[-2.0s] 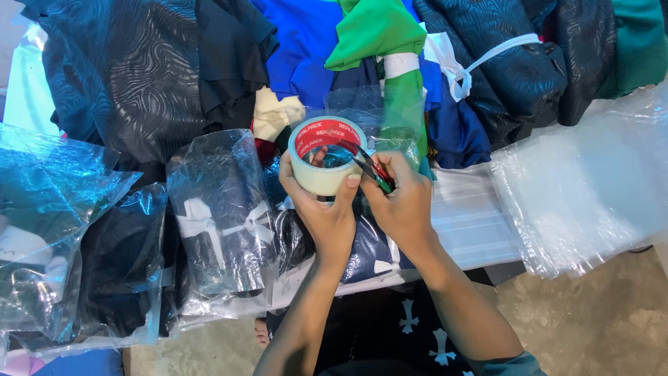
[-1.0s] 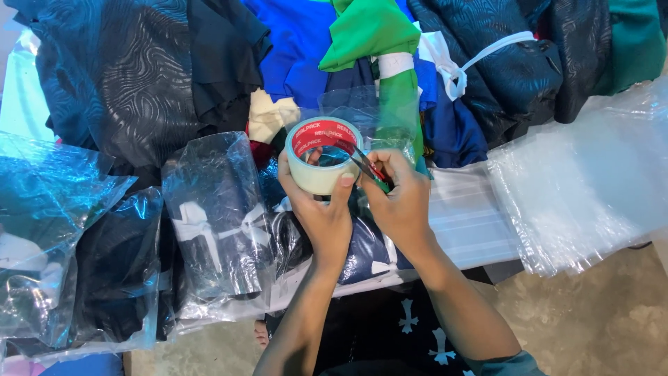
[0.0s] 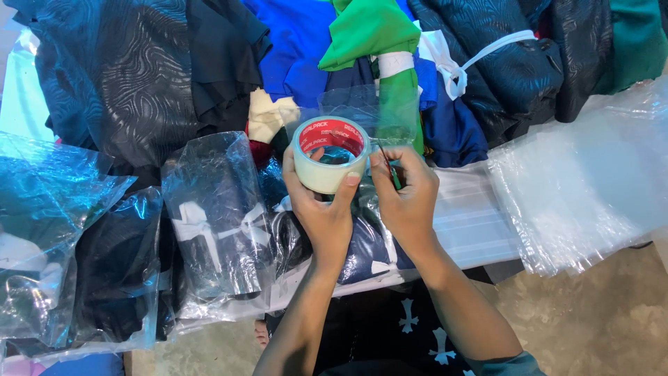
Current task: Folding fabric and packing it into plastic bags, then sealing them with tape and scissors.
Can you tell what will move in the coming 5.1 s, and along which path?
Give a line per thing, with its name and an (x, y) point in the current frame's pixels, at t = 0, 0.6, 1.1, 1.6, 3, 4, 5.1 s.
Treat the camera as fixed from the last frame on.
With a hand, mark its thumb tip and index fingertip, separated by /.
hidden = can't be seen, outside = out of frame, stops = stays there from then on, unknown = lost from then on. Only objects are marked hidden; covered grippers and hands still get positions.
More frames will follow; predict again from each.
clear tape roll with red core: (330, 154) (326, 152) (336, 153) (330, 154) (328, 153) (350, 152) (351, 162)
red and green thread snips: (390, 170) (397, 170) (402, 161) (405, 166) (399, 172) (403, 182) (424, 172)
left hand: (364, 171)/(297, 145) (358, 175)/(295, 147) (365, 176)/(303, 146) (362, 174)/(297, 144) (362, 171)/(295, 145) (372, 178)/(367, 138) (377, 174)/(379, 167)
right hand: (376, 152)/(371, 164) (381, 155)/(372, 162) (386, 153)/(379, 156) (391, 156)/(380, 158) (378, 163)/(372, 171) (388, 166)/(388, 165) (402, 166)/(414, 133)

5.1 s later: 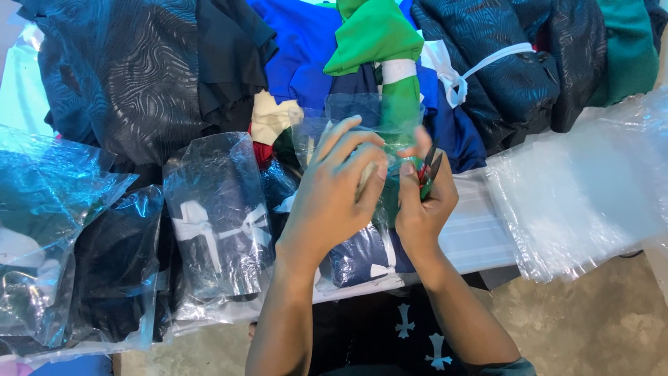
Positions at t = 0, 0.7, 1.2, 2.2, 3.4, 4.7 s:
clear tape roll with red core: (355, 162) (355, 167) (359, 169) (340, 173) (353, 177) (356, 178)
red and green thread snips: (427, 173) (415, 176) (424, 174) (403, 168) (409, 183) (405, 177)
left hand: (381, 174)/(383, 167) (381, 170)/(384, 173) (383, 167)/(384, 165) (358, 150)/(364, 147) (382, 165)/(393, 163) (386, 164)/(397, 164)
right hand: (405, 167)/(417, 134) (392, 178)/(389, 171) (399, 168)/(397, 167) (405, 172)/(390, 141) (389, 183)/(393, 167) (383, 177)/(394, 177)

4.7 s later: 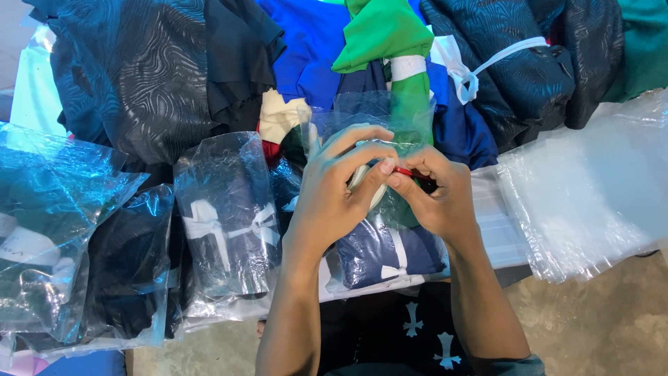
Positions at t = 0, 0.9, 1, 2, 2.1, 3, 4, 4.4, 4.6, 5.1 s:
clear tape roll with red core: (359, 175) (356, 164) (355, 165) (504, 173) (502, 173) (499, 184) (485, 198) stops
red and green thread snips: (409, 174) (387, 161) (388, 165) (492, 197) (484, 194) (498, 181) (497, 196) stops
left hand: (390, 160)/(400, 160) (355, 141)/(319, 101) (371, 145)/(332, 108) (468, 191)/(468, 130) (469, 196)/(477, 133) (475, 184)/(496, 127) (403, 165)/(396, 134) (372, 170)/(372, 155) (370, 179)/(371, 162) (358, 180)/(369, 155)
right hand: (387, 174)/(398, 174) (392, 165)/(387, 132) (388, 170)/(390, 134) (485, 204)/(487, 187) (481, 210)/(480, 185) (482, 179)/(485, 179) (434, 160)/(458, 128) (402, 159)/(386, 134) (378, 161)/(365, 138) (373, 159)/(374, 156)

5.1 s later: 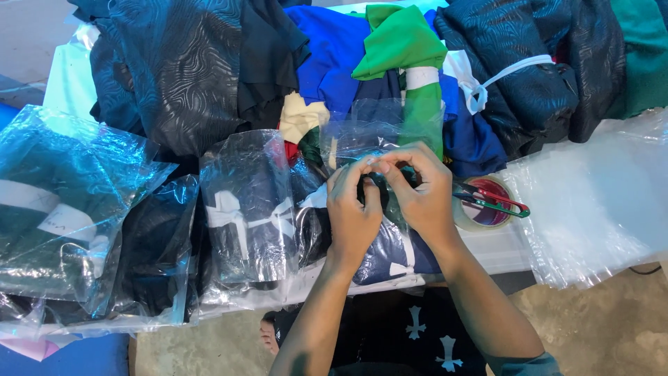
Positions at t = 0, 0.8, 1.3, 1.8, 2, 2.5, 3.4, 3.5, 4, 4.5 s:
left hand: (366, 182)/(377, 158) (374, 176)/(360, 137) (354, 155)/(300, 128) (351, 148)/(344, 140) (342, 161)/(358, 155) (345, 163)/(341, 154) (405, 181)/(400, 161) (412, 186)/(400, 168) (410, 177)/(402, 173) (401, 189)/(395, 177)
right hand: (382, 161)/(382, 159) (393, 160)/(389, 154) (427, 149)/(485, 116) (429, 151)/(482, 100) (429, 147)/(442, 116) (430, 158)/(467, 110) (434, 155)/(479, 107) (437, 157)/(480, 107) (419, 151)/(424, 109) (409, 167)/(397, 148)

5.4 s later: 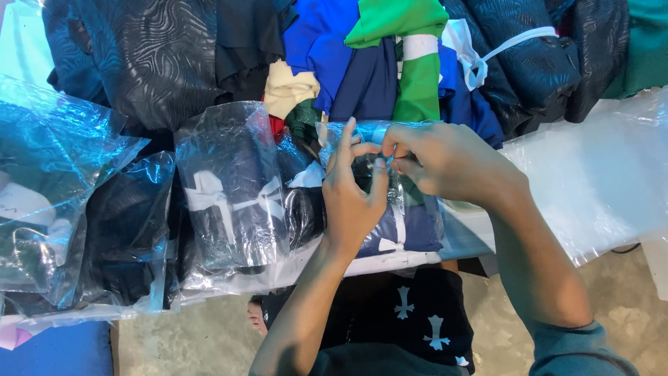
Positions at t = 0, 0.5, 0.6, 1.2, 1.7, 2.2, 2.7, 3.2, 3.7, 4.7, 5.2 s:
plastic bag of green and navy fabric: (386, 191) (388, 191) (388, 191) (390, 193) (390, 193) (391, 193) (389, 193) (385, 191) (381, 191) (417, 152) (406, 155)
left hand: (376, 164)/(354, 121) (376, 174)/(353, 120) (390, 174)/(355, 121) (385, 173)/(357, 123) (386, 174)/(354, 121) (380, 172)/(349, 127) (378, 171)/(354, 127) (354, 178)/(320, 132) (370, 159)/(337, 119) (341, 149)/(353, 141) (412, 185)/(340, 140)
right hand: (403, 168)/(398, 159) (402, 163)/(398, 156) (404, 163)/(398, 151) (397, 160)/(399, 155) (394, 159)/(396, 139) (408, 169)/(408, 149) (398, 169)/(404, 147) (366, 259)/(382, 181) (378, 264)/(385, 191) (451, 257)/(463, 204) (457, 136)/(508, 59)

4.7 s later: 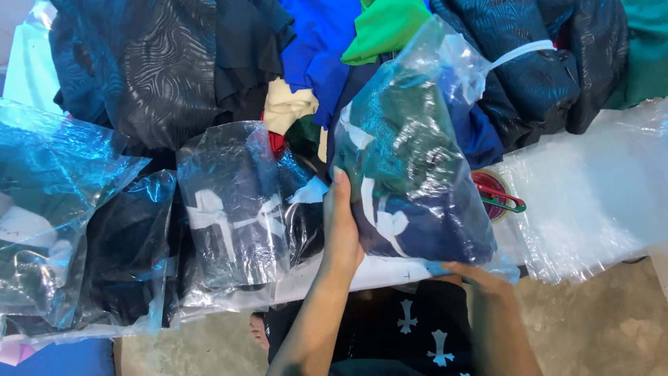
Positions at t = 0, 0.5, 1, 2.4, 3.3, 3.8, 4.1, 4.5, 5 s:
plastic bag of green and navy fabric: (415, 165) (402, 169) (393, 164) (392, 175) (318, 161) (142, 194) (170, 204) (180, 198) (180, 198)
left hand: (338, 164)/(352, 154) (409, 199)/(338, 154) (397, 189)/(341, 159) (327, 130)/(329, 129) (253, 162)/(244, 138) (57, 157)/(62, 193) (85, 145)/outside (167, 130)/(120, 110) (203, 134)/(124, 111)
right hand: (451, 269)/(463, 216) (451, 152)/(500, 77) (437, 140)/(435, 109) (424, 149)/(429, 146) (386, 135)/(353, 106) (172, 158)/(182, 145) (193, 154)/(229, 149) (200, 178)/(205, 120) (266, 193)/(264, 157)

